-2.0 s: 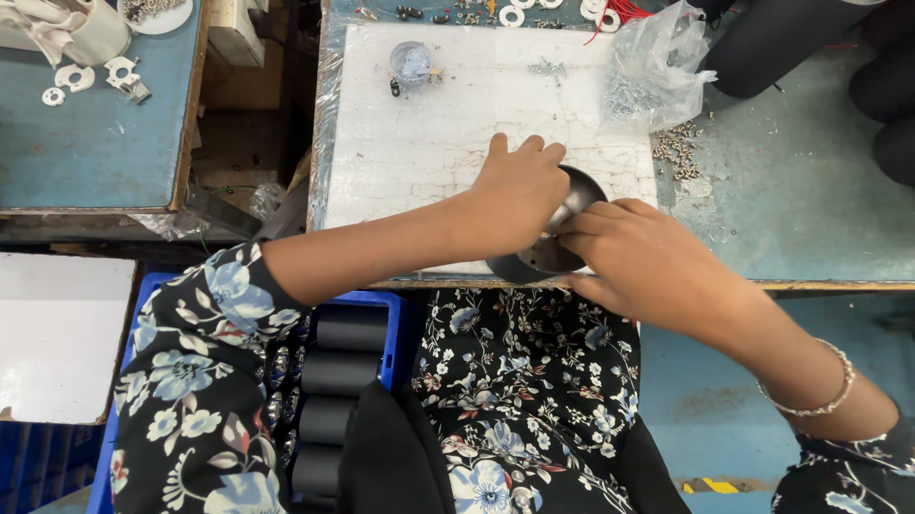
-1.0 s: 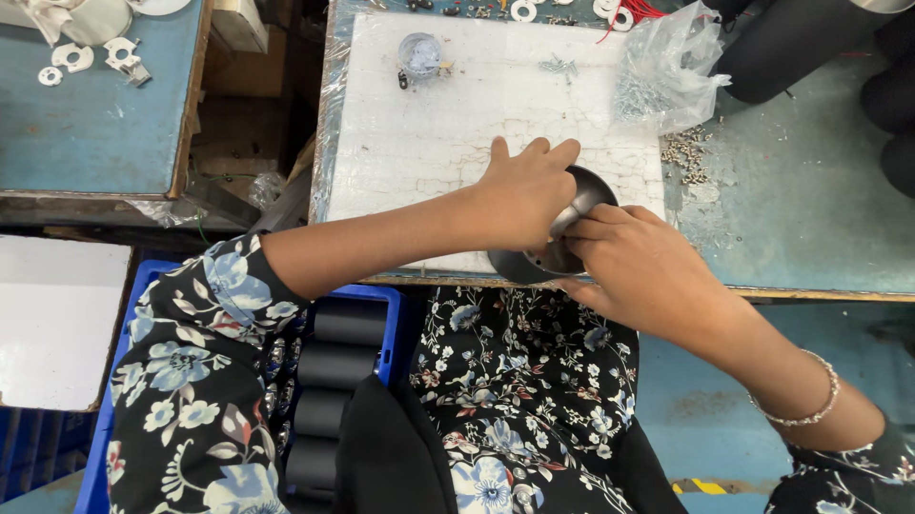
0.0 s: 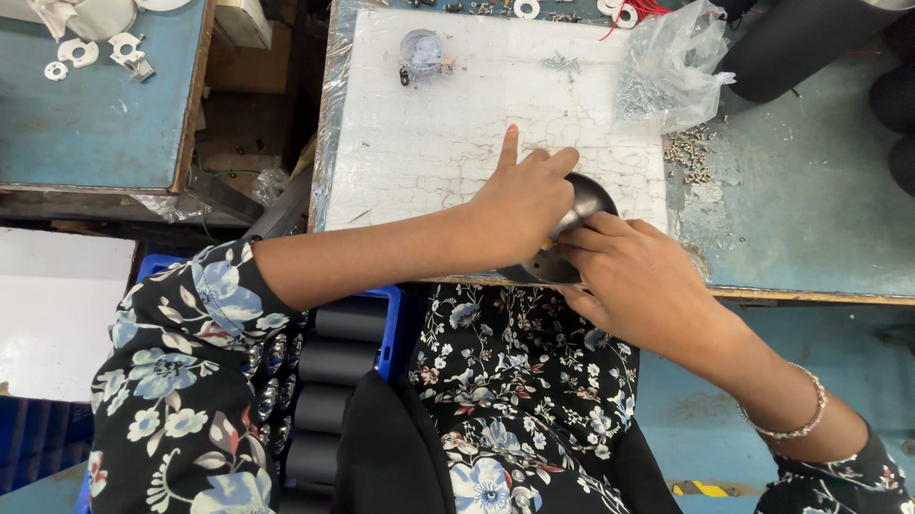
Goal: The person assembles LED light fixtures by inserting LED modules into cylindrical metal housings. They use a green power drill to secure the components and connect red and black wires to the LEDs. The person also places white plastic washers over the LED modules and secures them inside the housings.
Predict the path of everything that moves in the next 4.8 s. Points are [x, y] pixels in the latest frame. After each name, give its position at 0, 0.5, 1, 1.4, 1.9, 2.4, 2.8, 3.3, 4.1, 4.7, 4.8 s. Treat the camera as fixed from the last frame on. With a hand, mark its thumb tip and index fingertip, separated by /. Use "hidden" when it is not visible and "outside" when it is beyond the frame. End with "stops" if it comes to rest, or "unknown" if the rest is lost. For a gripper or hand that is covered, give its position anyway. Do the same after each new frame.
black cylindrical metal housing: [560, 231] [562, 234] [561, 230] [562, 230] [561, 230] [572, 235] [582, 236] [586, 231] [556, 234] stops
left hand: [538, 234]/[540, 209] [539, 235]/[537, 213] [538, 221]/[539, 207] [539, 224]/[540, 210] [537, 224]/[536, 215] [541, 238]/[540, 224] [565, 228]/[569, 214] [574, 228]/[569, 215] [528, 222]/[540, 226] [520, 243]/[519, 236] [521, 242]/[520, 236]
right hand: [566, 296]/[574, 265] [565, 297]/[576, 272] [556, 293]/[560, 260] [564, 299]/[561, 261] [566, 296]/[562, 262] [549, 307]/[616, 194] [528, 287]/[603, 201] [528, 280]/[604, 200] [549, 303]/[570, 241] [578, 296]/[550, 245] [580, 293]/[551, 242]

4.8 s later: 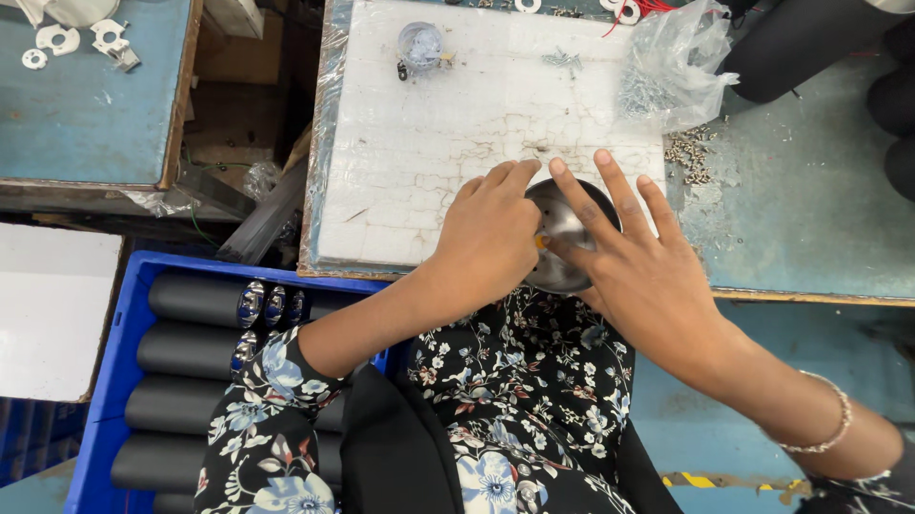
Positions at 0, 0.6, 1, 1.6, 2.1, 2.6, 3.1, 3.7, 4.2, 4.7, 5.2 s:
black cylindrical metal housing: [566, 236] [570, 233] [567, 224] [555, 214] [565, 223] [550, 230] [572, 237] [562, 260] stops
yellow LED module with wires: [539, 243] [543, 236] [546, 231] [534, 219] [539, 228] [538, 231] [545, 241] hidden hidden hidden hidden
white plastic washer: [528, 4] [528, 4] [528, 4] [521, 6] [559, 212] [537, 230] [544, 237] hidden hidden hidden hidden
left hand: [525, 242]/[523, 235] [549, 243]/[541, 230] [580, 295]/[525, 165] [568, 279]/[512, 160] [576, 290]/[521, 178] [577, 290]/[524, 187] [583, 295]/[538, 186] [528, 241]/[542, 220] [533, 236]/[544, 224] stops
right hand: [583, 294]/[555, 242] [583, 289]/[568, 239] [618, 63]/[603, 55] [519, 13]/outside [570, 238]/[563, 191] [545, 249]/[544, 221] [556, 287]/[564, 241] [513, 308]/[526, 250] stops

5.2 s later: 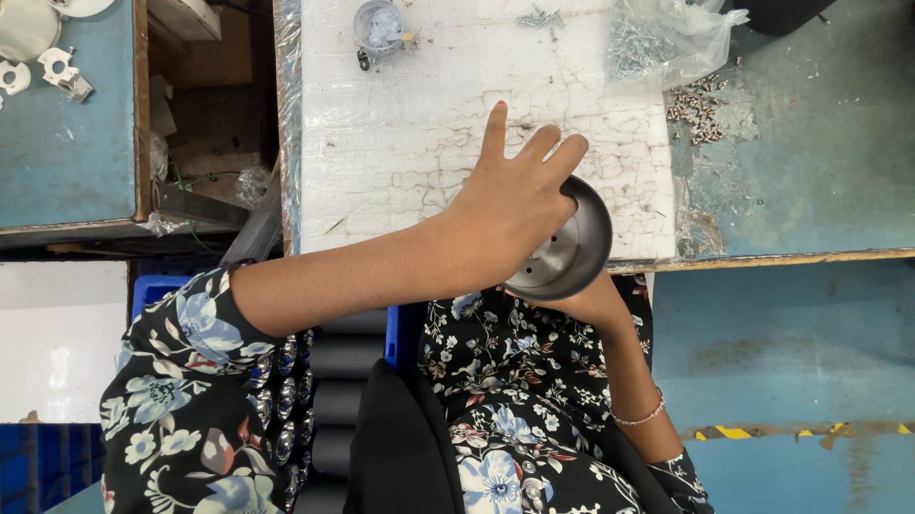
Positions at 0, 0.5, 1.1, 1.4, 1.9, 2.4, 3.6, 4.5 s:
black cylindrical metal housing: [565, 243] [567, 242] [567, 244] [568, 244] [564, 241] [562, 246] [549, 224] [559, 228]
left hand: [526, 232]/[537, 219] [515, 235]/[537, 216] [514, 239]/[530, 220] [509, 243]/[519, 222] [510, 232]/[516, 223] [523, 223]/[529, 222] [523, 200]/[535, 194] [537, 218]/[552, 201]
right hand: [519, 296]/[528, 232] [515, 297]/[526, 239] [516, 300]/[523, 246] [516, 298]/[528, 237] [521, 296]/[530, 239] [520, 299]/[538, 227] [703, 148]/[709, 141] outside

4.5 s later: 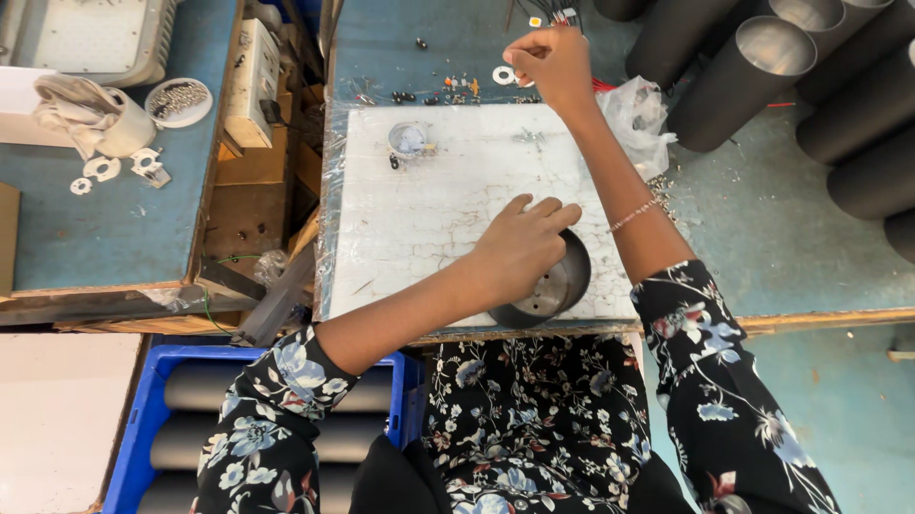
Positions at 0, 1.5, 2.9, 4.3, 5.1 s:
black cylindrical metal housing: [546, 283] [551, 278] [555, 268] [549, 270] [541, 260]
green power drill: hidden [556, 17] [709, 193] [641, 148] [755, 92]
left hand: [528, 276]/[539, 261] [535, 271]/[543, 258] [538, 262]/[541, 251] [547, 251]/[553, 243] [532, 232]/[532, 207]
right hand: [510, 54]/[510, 52] [543, 68]/[550, 55] [831, 154]/[730, 151] [725, 192]/[614, 180] [810, 85]/[731, 90]

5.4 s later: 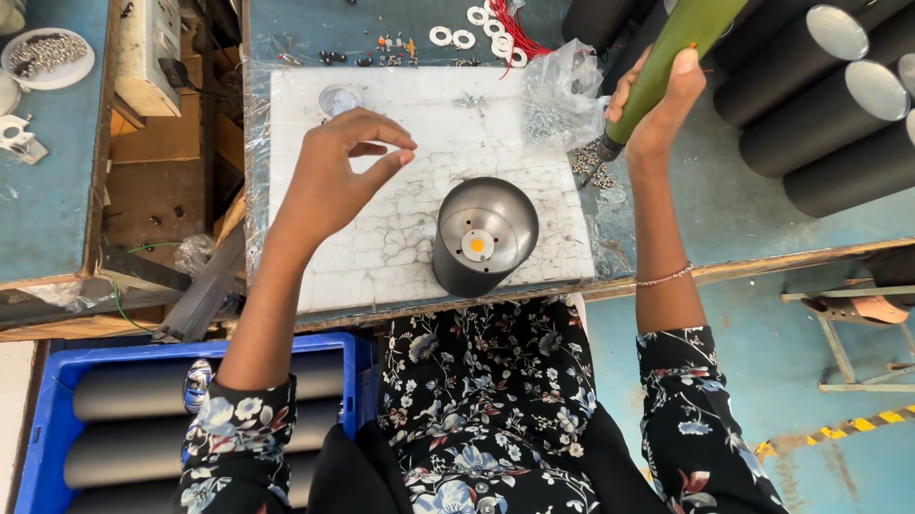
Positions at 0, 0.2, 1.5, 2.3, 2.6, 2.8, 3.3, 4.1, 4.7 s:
black cylindrical metal housing: [485, 237] [485, 237] [485, 237] [487, 239] [491, 243] [489, 242] [490, 243] [492, 248] [492, 254]
yellow LED module with wires: [478, 244] [478, 244] [478, 244] [476, 250] [476, 255] [473, 255] [473, 256] [475, 260] [473, 264]
white plastic washer: [478, 244] [478, 244] [478, 244] [476, 250] [476, 256] [475, 256] [474, 256] [476, 260] [474, 264]
green power drill: [669, 60] [684, 55] [610, 20] [628, 69] [570, 79] [549, 84] [533, 89] [520, 90] [582, 134]
left hand: [412, 158]/[412, 147] [425, 147]/[426, 142] [511, 165]/[516, 160] [522, 310]/[419, 223] [517, 286]/[428, 217] [515, 284]/[428, 216] [513, 286]/[429, 217] [512, 293]/[432, 223] [512, 304]/[435, 231]
right hand: [702, 59]/[644, 72] [745, 40]/[667, 50] outside [766, 59]/[613, 89] [708, 79]/[556, 112] [671, 96]/[538, 111] [645, 93]/[521, 117] [620, 85]/[500, 131] [678, 176]/[559, 173]

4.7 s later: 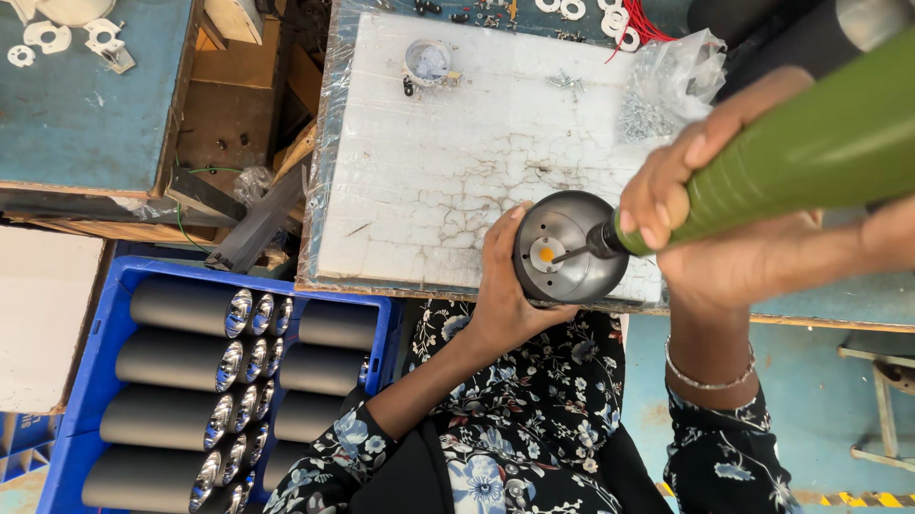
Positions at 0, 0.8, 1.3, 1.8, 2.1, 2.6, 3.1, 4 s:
black cylindrical metal housing: [569, 248] [567, 248] [566, 241] [544, 240] [697, 112] outside outside outside
green power drill: [786, 150] [793, 226] [790, 171] outside stops
black cylindrical metal housing: outside outside outside outside outside outside outside [741, 227]
left hand: [577, 305]/[517, 213] [579, 302]/[520, 210] [579, 295]/[515, 208] [577, 309]/[505, 187] [732, 199]/[674, 13] [914, 175]/outside outside [559, 310]/[546, 225]
right hand: outside/[711, 186] [659, 197]/[694, 196] [853, 74]/[835, 83] outside [653, 203]/[648, 187] [593, 189]/[596, 185] [631, 197]/[652, 186] [839, 306]/[820, 277]

